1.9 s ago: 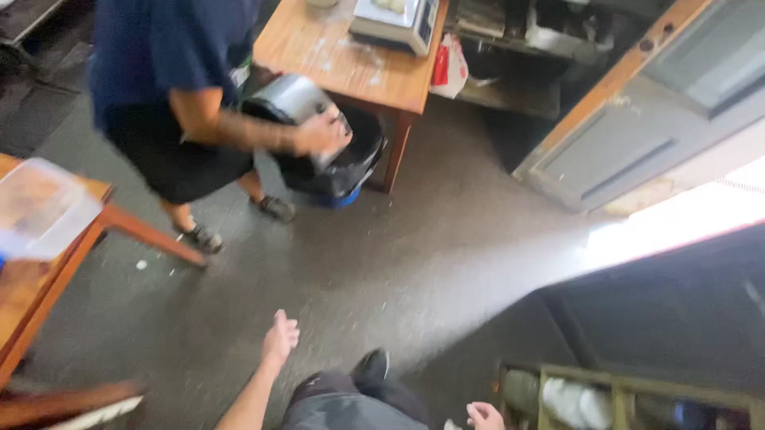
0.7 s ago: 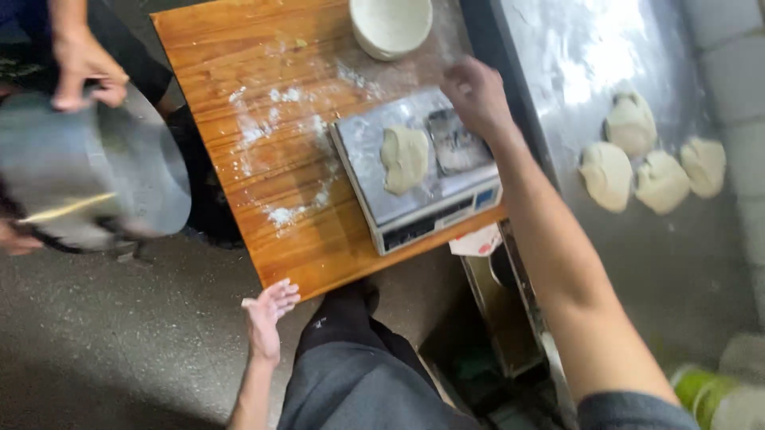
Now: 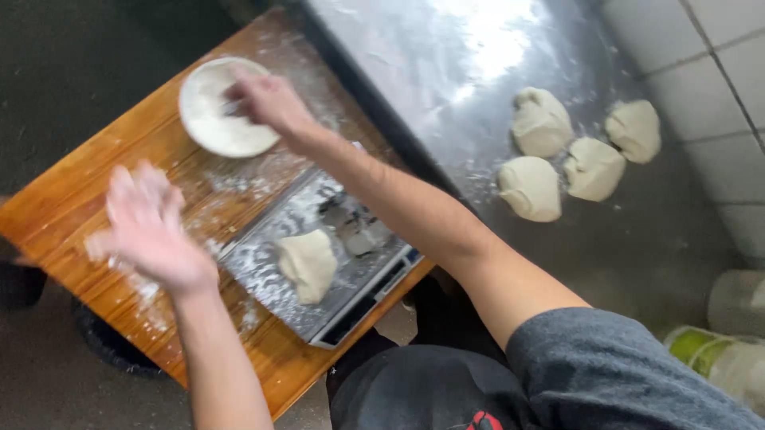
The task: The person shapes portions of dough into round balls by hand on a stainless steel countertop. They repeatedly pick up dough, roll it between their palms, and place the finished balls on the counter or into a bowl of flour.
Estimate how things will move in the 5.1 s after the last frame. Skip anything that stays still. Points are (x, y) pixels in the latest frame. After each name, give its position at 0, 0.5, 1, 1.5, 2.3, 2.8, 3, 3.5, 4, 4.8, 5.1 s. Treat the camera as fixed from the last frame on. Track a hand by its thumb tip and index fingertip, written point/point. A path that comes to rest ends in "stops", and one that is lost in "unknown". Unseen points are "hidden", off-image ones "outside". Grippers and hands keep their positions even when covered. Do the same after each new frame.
pale dough portion: (540, 122) (540, 122) (545, 123) (579, 99) (460, 134) (348, 208) (316, 232) (308, 225) (359, 224) (246, 251) (242, 300)
left hand: (90, 258)/(113, 175) (569, 16)/outside (577, 140)/(557, 75) (638, 83)/(591, 62) (509, 133)/(478, 111) (309, 194)/(322, 239) (262, 247)/(313, 192) (198, 242)/(285, 172) (252, 261)/(336, 161) (174, 321)/(211, 244) (165, 350)/(216, 277)
right hand: (236, 70)/(225, 99) (444, 11)/(460, 14) (583, 134)/(578, 131) (645, 95)/(614, 96) (503, 107)/(449, 123) (341, 173)/(325, 193) (284, 244)/(282, 209) (289, 248)/(269, 210) (361, 249)/(381, 185) (327, 143)/(314, 189) (278, 122)/(282, 122)

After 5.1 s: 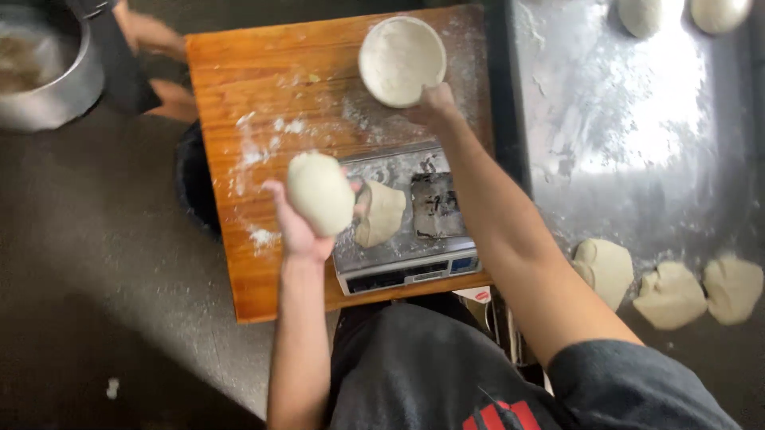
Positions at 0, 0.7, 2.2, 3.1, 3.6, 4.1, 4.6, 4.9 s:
white flour bowl: (402, 61) (623, 168) outside stops
pale dough portion: (320, 192) (647, 126) (705, 191) (707, 196) (701, 209) (704, 199) (693, 197) (704, 210)
left hand: (264, 181)/(323, 159) (666, 138)/(644, 97) (706, 193)/(736, 155) (715, 190)/(747, 126) (707, 208)/(707, 184) (699, 196)/(717, 176) (716, 194)/(720, 190) (710, 212)/(720, 168)
right hand: (416, 89)/(418, 92) (629, 196)/(620, 200) (748, 181)/(736, 134) (760, 185)/(728, 138) outside/(744, 152) (752, 182)/(731, 144) outside/(701, 127) (758, 187)/(731, 152)

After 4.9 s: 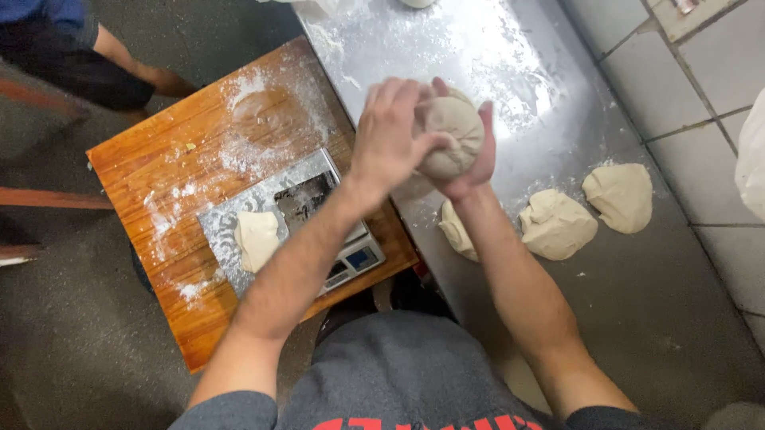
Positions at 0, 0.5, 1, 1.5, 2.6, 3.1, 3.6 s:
pale dough portion: (449, 136) (459, 149) (456, 126) (448, 129) (450, 128) (431, 137) (453, 132)
left hand: (449, 137)/(432, 96) (453, 143)/(451, 137) (468, 152)/(471, 119) (464, 141)/(472, 127) (447, 137)/(453, 127) (450, 143)/(455, 134) (365, 115)/(349, 108)
right hand: (490, 98)/(438, 79) (504, 98)/(448, 88) (500, 97)/(447, 70) (494, 105)/(432, 73) (494, 87)/(441, 61) (486, 130)/(438, 115) (493, 101)/(458, 104)

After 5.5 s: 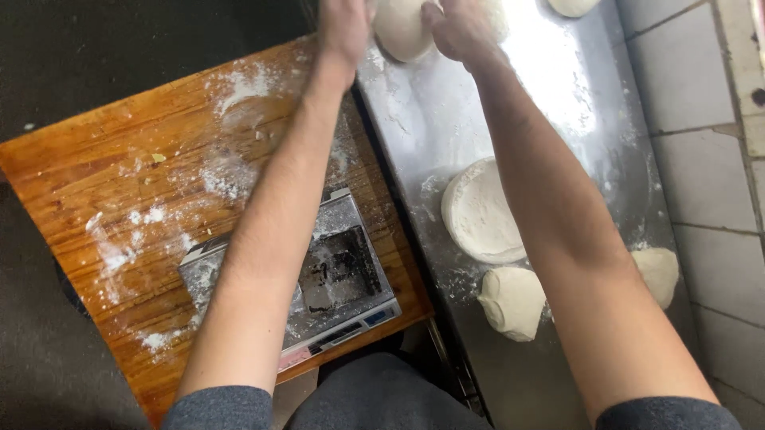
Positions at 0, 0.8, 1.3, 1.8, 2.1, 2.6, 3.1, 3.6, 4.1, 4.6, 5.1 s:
pale dough portion: (404, 26) (419, 48) stops
pale dough portion: (512, 301) (512, 301) (512, 301) (512, 301) (543, 302) (543, 307) (508, 297) (508, 297) (508, 297) (508, 297) (527, 296)
right hand: (426, 5)/(432, 4) (572, 175)/(548, 166) (640, 138)/(631, 135) (560, 321)/(564, 305) (579, 342)/(563, 316) (570, 338)/(568, 318) (567, 349)/(570, 334) (598, 215)/(573, 189) (569, 152)/(549, 168) (605, 281)/(596, 289) (571, 346)/(561, 323)

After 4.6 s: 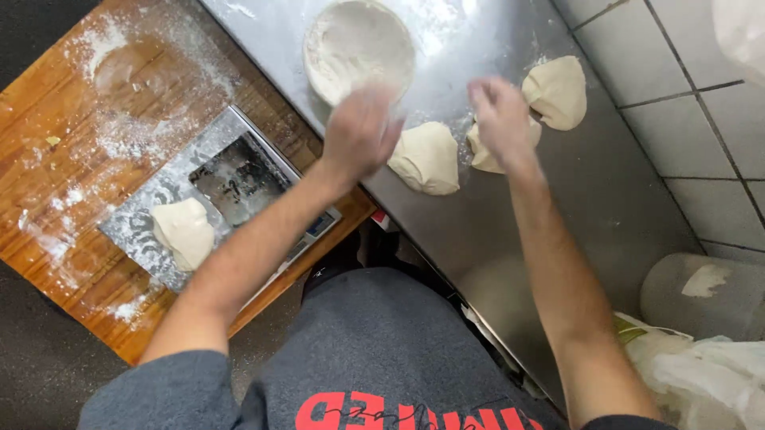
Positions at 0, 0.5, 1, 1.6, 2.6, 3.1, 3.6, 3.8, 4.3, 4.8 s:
pale dough portion: (426, 158) (438, 151) (431, 167) (437, 57) outside outside outside outside outside (364, 45)
left hand: (403, 107)/(398, 85) (450, 189)/(414, 124) (386, 169)/(435, 143) (382, 39)/(439, 31) outside outside outside outside outside (396, 42)/(382, 26)
right hand: (472, 86)/(469, 99) (481, 176)/(475, 164) (469, 195)/(475, 168) (444, 39)/outside outside outside outside outside outside (464, 36)/(445, 55)

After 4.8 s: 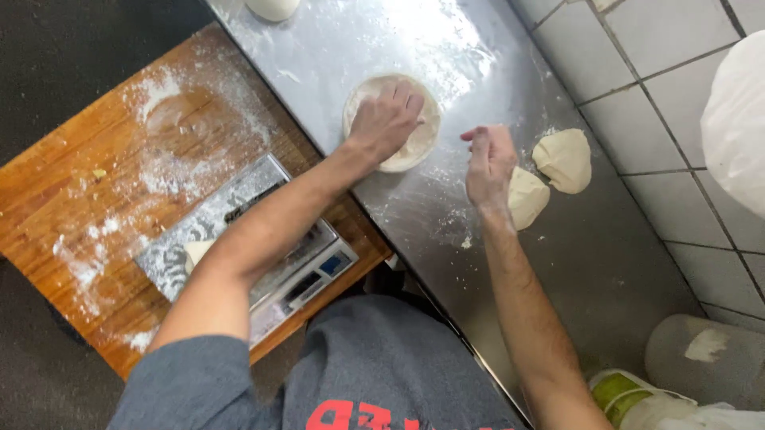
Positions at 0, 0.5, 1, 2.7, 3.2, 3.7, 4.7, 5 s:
pale dough portion: (392, 117) (413, 127) (406, 110) (431, 117) (424, 113) (418, 104) (419, 112) (426, 109)
left hand: (421, 118)/(410, 105) (417, 131)/(399, 63) (408, 110)/(389, 69) (435, 114)/(422, 108) (427, 119)/(426, 114) (439, 119)/(436, 103) (444, 146)/(428, 111) (419, 116)/(419, 100)
right hand: (484, 125)/(465, 135) (454, 87)/(409, 61) (451, 93)/(419, 65) (477, 80)/(436, 60) (470, 88)/(416, 59) (422, 94)/(411, 64) (463, 83)/(415, 48) (477, 83)/(424, 62)

